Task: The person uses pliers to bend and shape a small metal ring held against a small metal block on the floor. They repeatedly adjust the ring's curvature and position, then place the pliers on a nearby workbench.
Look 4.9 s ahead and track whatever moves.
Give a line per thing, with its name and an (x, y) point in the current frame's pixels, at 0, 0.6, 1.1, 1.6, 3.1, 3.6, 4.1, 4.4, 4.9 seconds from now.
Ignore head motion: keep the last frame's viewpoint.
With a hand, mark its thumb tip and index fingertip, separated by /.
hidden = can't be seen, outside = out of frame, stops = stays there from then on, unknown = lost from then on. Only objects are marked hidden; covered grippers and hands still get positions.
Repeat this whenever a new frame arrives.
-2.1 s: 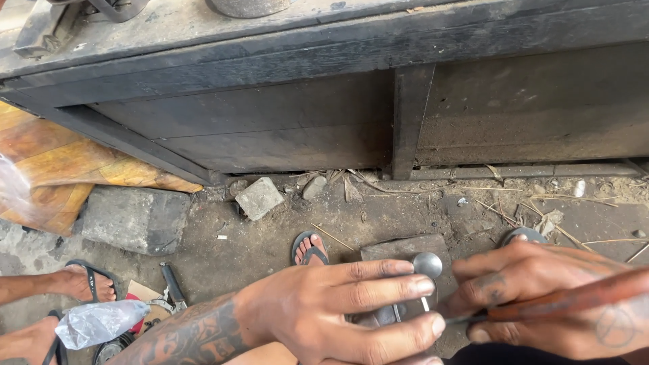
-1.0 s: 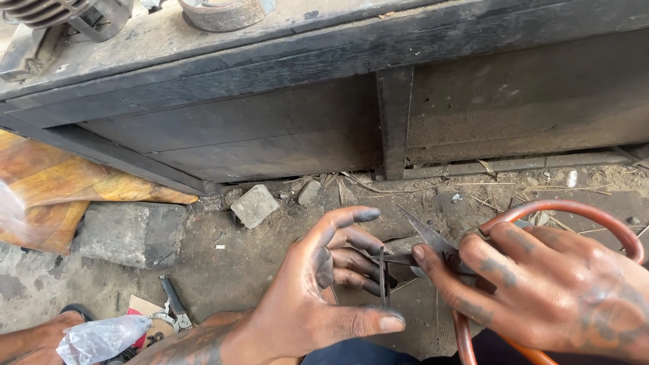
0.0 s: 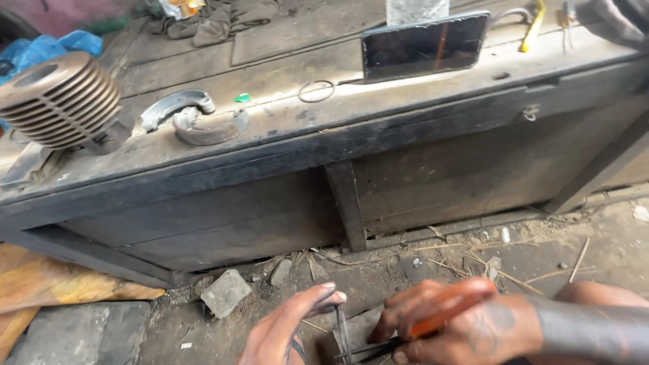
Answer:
orange-handled metal shears: (421, 326) (445, 321) (442, 272) (418, 294) (388, 231) (381, 231) (370, 253) (359, 280) (370, 277)
thin metal ring: (342, 333) (342, 310) (370, 312) (375, 325) (351, 263) (342, 266) (329, 293) (322, 318) (331, 321)
left hand: (307, 340)/(331, 288) (347, 349)/(338, 264) (386, 302)/(388, 296) (418, 337)/(410, 325) (376, 261)/(375, 240) (373, 266)/(378, 261) (360, 297)/(366, 286) (352, 325)/(355, 296) (364, 325)/(369, 302)
right hand: (393, 360)/(391, 354) (430, 345)/(412, 340) (437, 266)/(418, 232) (421, 281)/(395, 248) (525, 204)/(538, 124) unknown

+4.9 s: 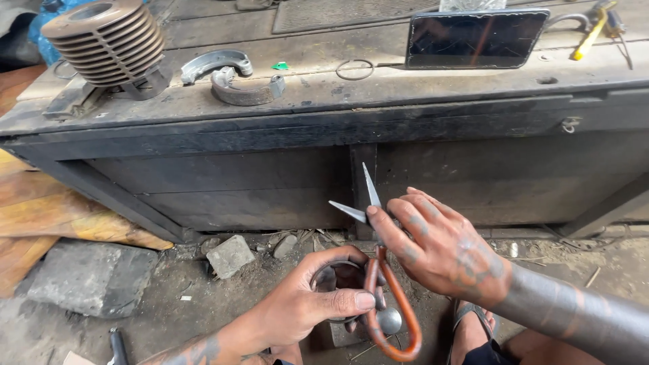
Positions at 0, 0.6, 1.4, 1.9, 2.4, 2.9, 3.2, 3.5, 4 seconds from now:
orange-handled metal shears: (381, 255) (442, 215) (428, 202) (429, 237) (421, 272) (420, 283) (435, 284) (451, 282) (453, 247)
thin metal ring: (339, 289) (291, 212) (274, 199) (312, 221) (331, 256) (346, 256) (354, 262) (360, 275) (326, 213)
left hand: (370, 298)/(377, 279) (268, 192)/(315, 197) (253, 180)/(303, 186) (308, 247)/(332, 192) (330, 288)/(345, 222) (344, 288)/(354, 258) (351, 285)/(369, 270) (349, 294)/(372, 287) (312, 242)/(319, 174)
right hand: (394, 235)/(374, 210) (411, 223)/(400, 209) (415, 214)/(385, 203) (401, 249)/(377, 219) (404, 273)/(368, 236) (401, 273)/(368, 257) (399, 293)/(374, 272) (419, 288)/(396, 275) (438, 265)/(410, 235)

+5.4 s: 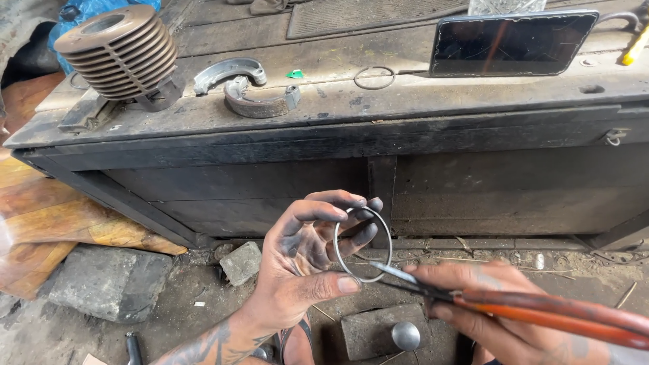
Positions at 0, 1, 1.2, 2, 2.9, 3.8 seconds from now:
orange-handled metal shears: (477, 300) (480, 309) (475, 294) (476, 302) (493, 287) (479, 293)
thin metal ring: (362, 244) (367, 245) (363, 244) (373, 262) (365, 260) (366, 245)
left hand: (353, 285)/(341, 221) (370, 293)/(333, 251) (373, 292)/(332, 256) (375, 310)/(351, 251) (336, 234)/(382, 229) (333, 232)/(367, 243)
right hand: (443, 311)/(420, 266) (438, 311)/(416, 269) (438, 302)/(413, 257) (446, 309)/(411, 266) (482, 289)/(434, 251) (461, 279)/(420, 249)

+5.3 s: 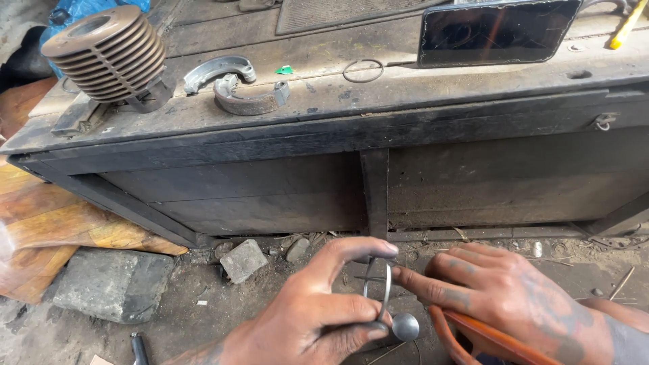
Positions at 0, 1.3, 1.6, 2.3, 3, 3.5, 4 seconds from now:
orange-handled metal shears: (451, 318) (454, 343) (469, 331) (464, 297) (445, 307) (457, 319) (460, 307)
thin metal ring: (377, 288) (383, 332) (385, 350) (373, 298) (360, 279) (367, 284) (358, 288)
left hand: (380, 327)/(380, 320) (380, 361)/(395, 294) (393, 350)/(398, 309) (370, 333)/(385, 284) (358, 277)/(354, 220) (374, 310)/(362, 225) (363, 327)/(363, 253)
right hand: (429, 325)/(398, 266) (430, 333)/(391, 301) (423, 329)/(446, 341) (448, 319)/(407, 295) (434, 310)/(403, 258) (426, 330)/(389, 308) (433, 331)/(403, 323)

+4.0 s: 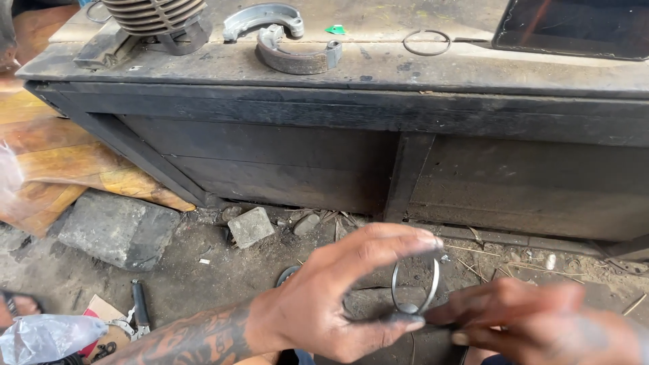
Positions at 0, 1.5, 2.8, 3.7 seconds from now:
orange-handled metal shears: (497, 314) (509, 307) (510, 313) (520, 301)
thin metal ring: (416, 284) (395, 289) (406, 268) (381, 255)
left hand: (415, 326)/(428, 246) (386, 250)/(392, 258) (410, 305)/(401, 247) (386, 291)/(382, 246)
right hand: (464, 334)/(429, 320) (503, 292)/(458, 256) (485, 306)/(453, 260) (509, 294)/(465, 247)

